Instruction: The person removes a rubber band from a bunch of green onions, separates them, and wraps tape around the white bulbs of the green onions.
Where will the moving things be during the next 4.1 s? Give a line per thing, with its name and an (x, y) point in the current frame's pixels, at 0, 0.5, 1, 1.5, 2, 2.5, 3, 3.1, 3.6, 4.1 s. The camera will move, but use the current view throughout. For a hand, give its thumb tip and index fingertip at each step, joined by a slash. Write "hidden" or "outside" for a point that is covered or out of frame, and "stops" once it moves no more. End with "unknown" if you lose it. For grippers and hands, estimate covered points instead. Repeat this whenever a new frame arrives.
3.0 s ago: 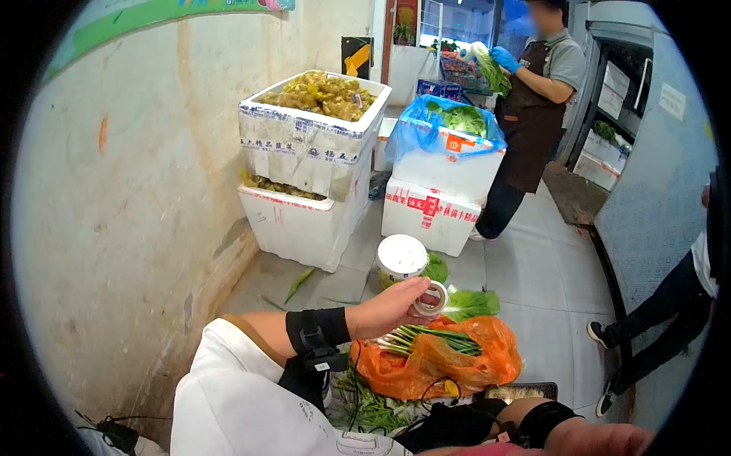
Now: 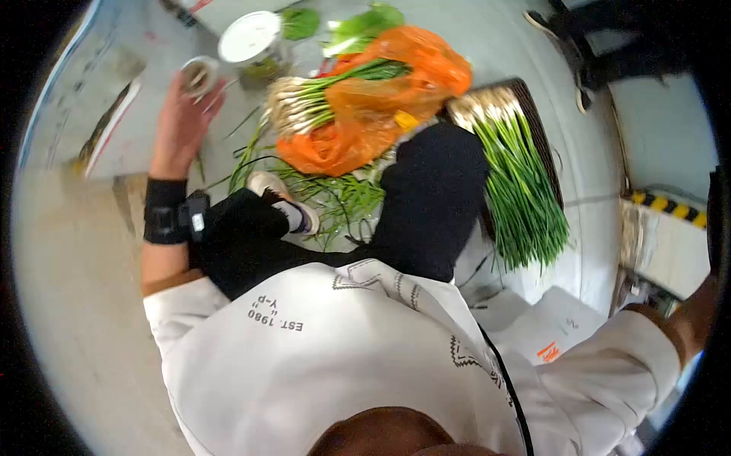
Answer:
roll of clear tape: (199, 76) (198, 107) (218, 97) (300, 64) (375, 127) (365, 147) (369, 161) stops
small bunch of green onions: (247, 154) (247, 154) (247, 154) (247, 154) (257, 128) (252, 133) (258, 125) (258, 124) (238, 93) (333, 9)
left hand: (178, 72)/(202, 63) (177, 100)/(197, 89) (188, 91)/(222, 78) (236, 95)/(239, 96) (262, 126)/(260, 122) (254, 135)/(249, 133) (262, 128)/(257, 124) (260, 127)/(256, 123) (250, 81)/(252, 84) (340, 12)/(345, 11)

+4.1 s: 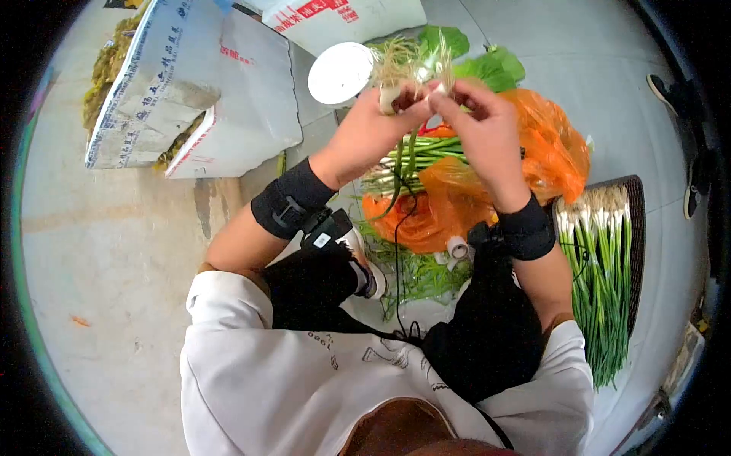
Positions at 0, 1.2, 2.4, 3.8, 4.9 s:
small bunch of green onions: (408, 123) (60, 224) (175, 236) (230, 241) (179, 229)
right hand: (432, 99)/(438, 90) (208, 205)/(210, 169) (469, 301)/(477, 288) (398, 155)/(398, 145) (202, 169)/(205, 147)

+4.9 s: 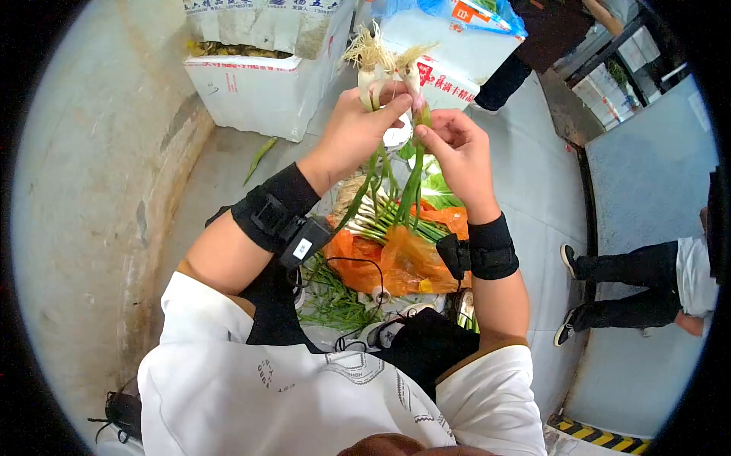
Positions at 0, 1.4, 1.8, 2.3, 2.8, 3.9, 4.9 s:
small bunch of green onions: (391, 135) (404, 140) (409, 137) (396, 142) (379, 136) (374, 127) (364, 134)
left hand: (409, 97)/(416, 91) (431, 118)/(431, 111) (431, 126)/(432, 127) (422, 115)/(423, 115) (399, 85)/(411, 91) (390, 85)/(394, 87) (400, 95)/(389, 92)
right hand: (419, 125)/(424, 117) (455, 97)/(459, 89) (472, 91)/(476, 85) (504, 87)/(513, 80) (408, 105)/(404, 99) (397, 100)/(400, 89) (486, 99)/(488, 82)

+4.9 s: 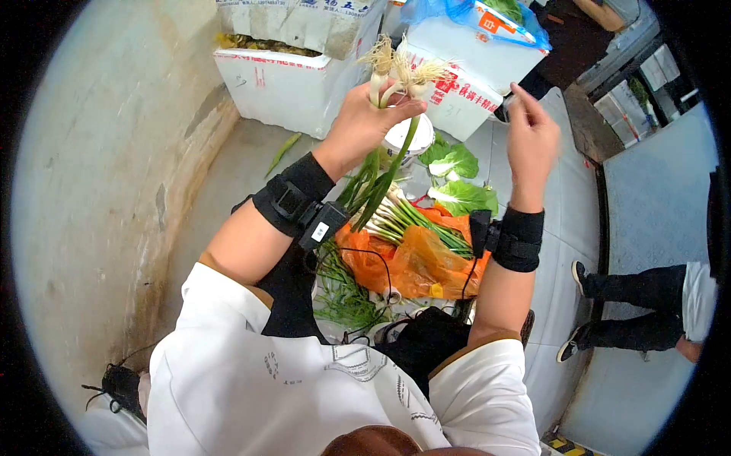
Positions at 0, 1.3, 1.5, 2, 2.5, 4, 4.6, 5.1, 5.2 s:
small bunch of green onions: (391, 137) (404, 142) (401, 141) (399, 140) (406, 140) (396, 137) (385, 127) (374, 160) (376, 153)
left hand: (428, 102)/(417, 98) (435, 101)/(432, 89) (435, 100)/(429, 88) (433, 108)/(427, 96) (438, 101)/(435, 89) (432, 109)/(419, 93) (414, 108)/(412, 82) (393, 102)/(396, 83) (391, 99)/(392, 85)
right hand: (509, 111)/(513, 94) (441, 98)/(445, 96) (446, 96)/(448, 99) (484, 85)/(480, 90) (462, 108)/(468, 82) (436, 100)/(464, 85) (450, 102)/(457, 110) (455, 171)/(452, 167) (444, 187)/(444, 186)

